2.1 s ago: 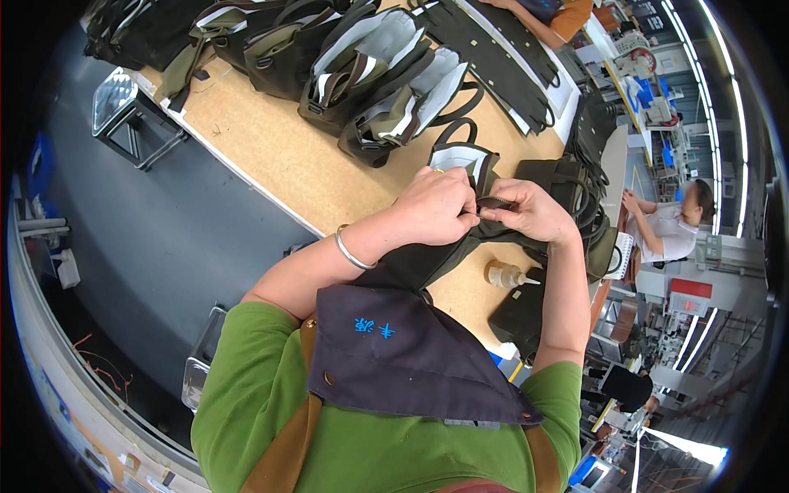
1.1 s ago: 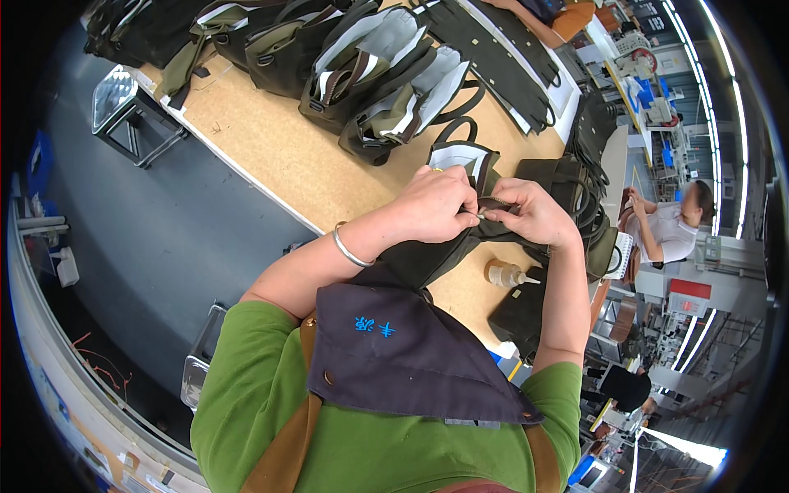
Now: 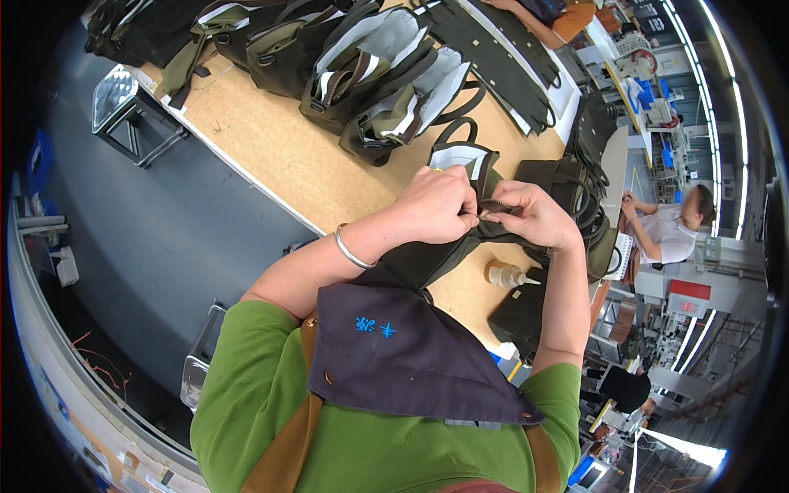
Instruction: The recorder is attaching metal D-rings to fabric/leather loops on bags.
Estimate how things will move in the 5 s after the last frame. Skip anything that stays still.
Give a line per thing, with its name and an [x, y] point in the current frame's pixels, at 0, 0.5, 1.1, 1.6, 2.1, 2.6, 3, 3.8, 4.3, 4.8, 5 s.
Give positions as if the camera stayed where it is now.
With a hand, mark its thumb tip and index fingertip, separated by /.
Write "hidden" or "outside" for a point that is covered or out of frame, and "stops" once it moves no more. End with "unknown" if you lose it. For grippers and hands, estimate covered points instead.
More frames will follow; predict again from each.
left hand: [471, 223]/[464, 218] [472, 223]/[464, 217] [475, 226]/[467, 219] [470, 229]/[467, 219] [472, 232]/[471, 216] [472, 232]/[471, 221] [472, 229]/[469, 219] [474, 198]/[474, 186] [485, 207]/[488, 199] stops
right hand: [490, 223]/[488, 217] [491, 223]/[486, 219] [496, 225]/[488, 219] [490, 233]/[487, 223] [491, 234]/[487, 224] [489, 233]/[491, 223] [489, 230]/[487, 217] [498, 220]/[504, 212] stops

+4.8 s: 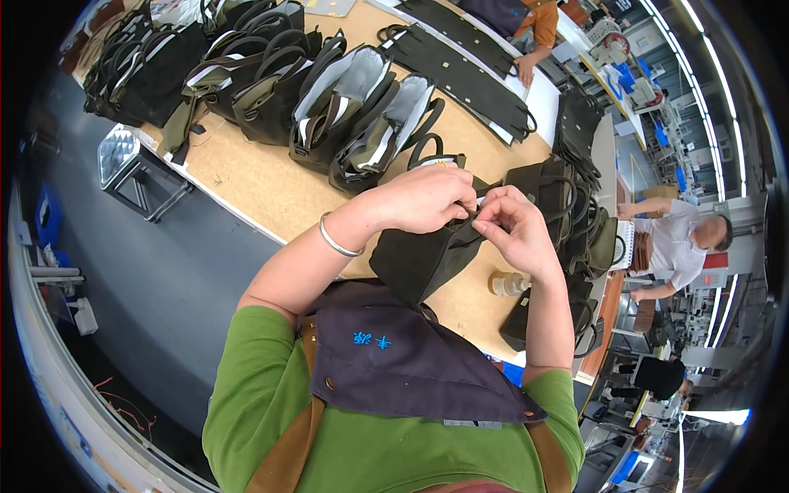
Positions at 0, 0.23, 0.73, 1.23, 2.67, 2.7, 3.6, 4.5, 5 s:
left hand: [460, 216]/[463, 211] [458, 217]/[462, 211] [458, 221]/[459, 215] [460, 228]/[457, 217] [472, 242]/[467, 233] [472, 242]/[467, 232] [470, 238]/[465, 230] [471, 213]/[467, 210] [412, 211]/[425, 211]
right hand: [477, 226]/[483, 222] [477, 226]/[482, 224] [474, 227]/[480, 221] [475, 227]/[478, 208] [491, 230]/[503, 210] [491, 230]/[503, 210] [486, 226]/[492, 207] [482, 225]/[485, 207] [471, 260]/[476, 225]

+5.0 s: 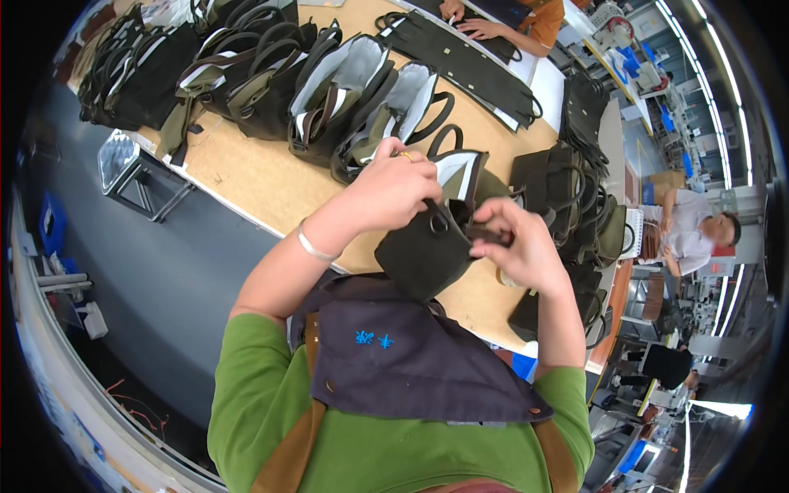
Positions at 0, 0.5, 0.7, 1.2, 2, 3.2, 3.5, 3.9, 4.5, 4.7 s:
dark olive canvas tote bag: [444, 228] [439, 201] [443, 202] [442, 201] [460, 225] stops
left hand: [416, 204]/[430, 203] [431, 227]/[438, 225] [432, 229]/[445, 226] [411, 262]/[422, 257] [445, 215]/[444, 204] [450, 216]/[447, 200] stops
right hand: [478, 253]/[483, 218] [485, 264]/[479, 264] [490, 263]/[491, 261] [438, 253]/[440, 249] [470, 223]/[467, 216] [474, 228]/[465, 221] [475, 231]/[464, 223] [475, 232]/[463, 225] [465, 234]/[463, 231] [465, 235]/[463, 232]

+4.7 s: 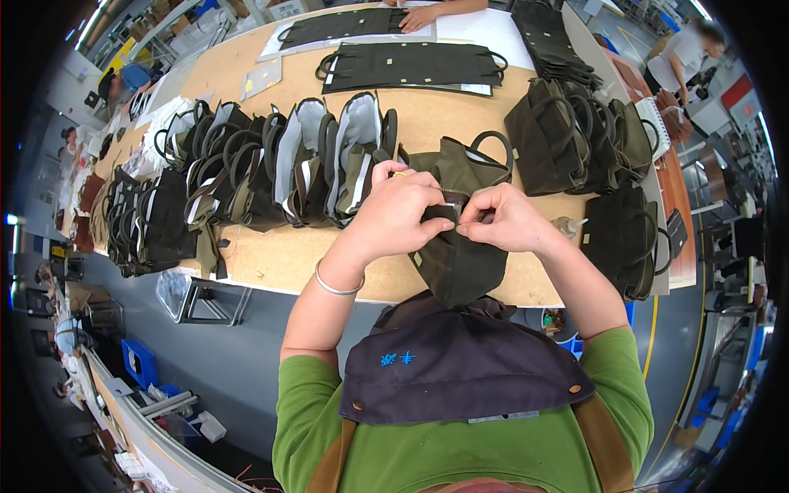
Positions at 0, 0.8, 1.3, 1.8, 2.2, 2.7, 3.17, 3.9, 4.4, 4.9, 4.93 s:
left hand: [442, 226]/[434, 212] [443, 230]/[441, 214] [441, 247]/[441, 235] [440, 208]/[445, 182] [443, 211]/[446, 182] [441, 210]/[444, 184] [440, 206]/[441, 183] [443, 210]/[444, 191] [438, 220]/[441, 203] [439, 231]/[439, 218] [439, 231]/[439, 218]
right hand: [465, 232]/[464, 229] [463, 224]/[466, 226] [456, 209]/[458, 217] [461, 215]/[456, 220] stops

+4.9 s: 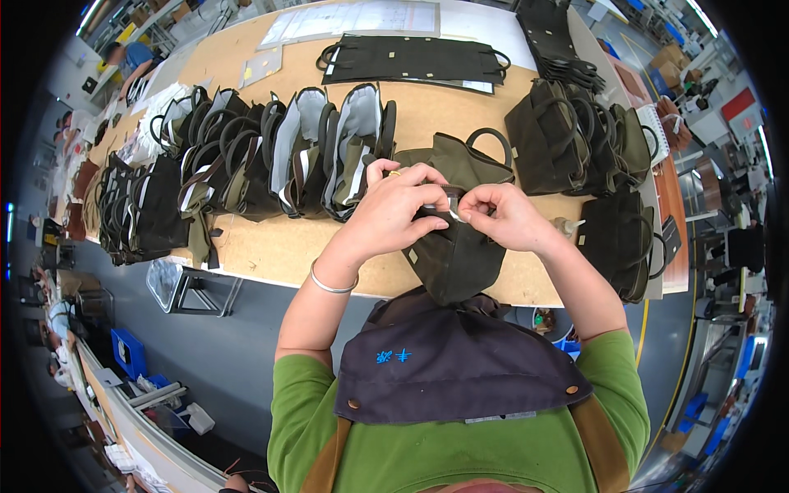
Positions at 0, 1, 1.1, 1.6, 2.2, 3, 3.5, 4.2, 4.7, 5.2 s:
left hand: [439, 226]/[439, 213] [442, 225]/[435, 209] [443, 224]/[434, 208] [442, 226]/[434, 211] [443, 226]/[436, 212] [444, 225]/[436, 212] [442, 203]/[435, 197] stops
right hand: [464, 217]/[464, 219] [465, 221]/[465, 221] [464, 221]/[465, 222] [463, 223]/[464, 226] [460, 236]/[465, 233] [471, 217]/[473, 204] [466, 200]/[463, 200] stops

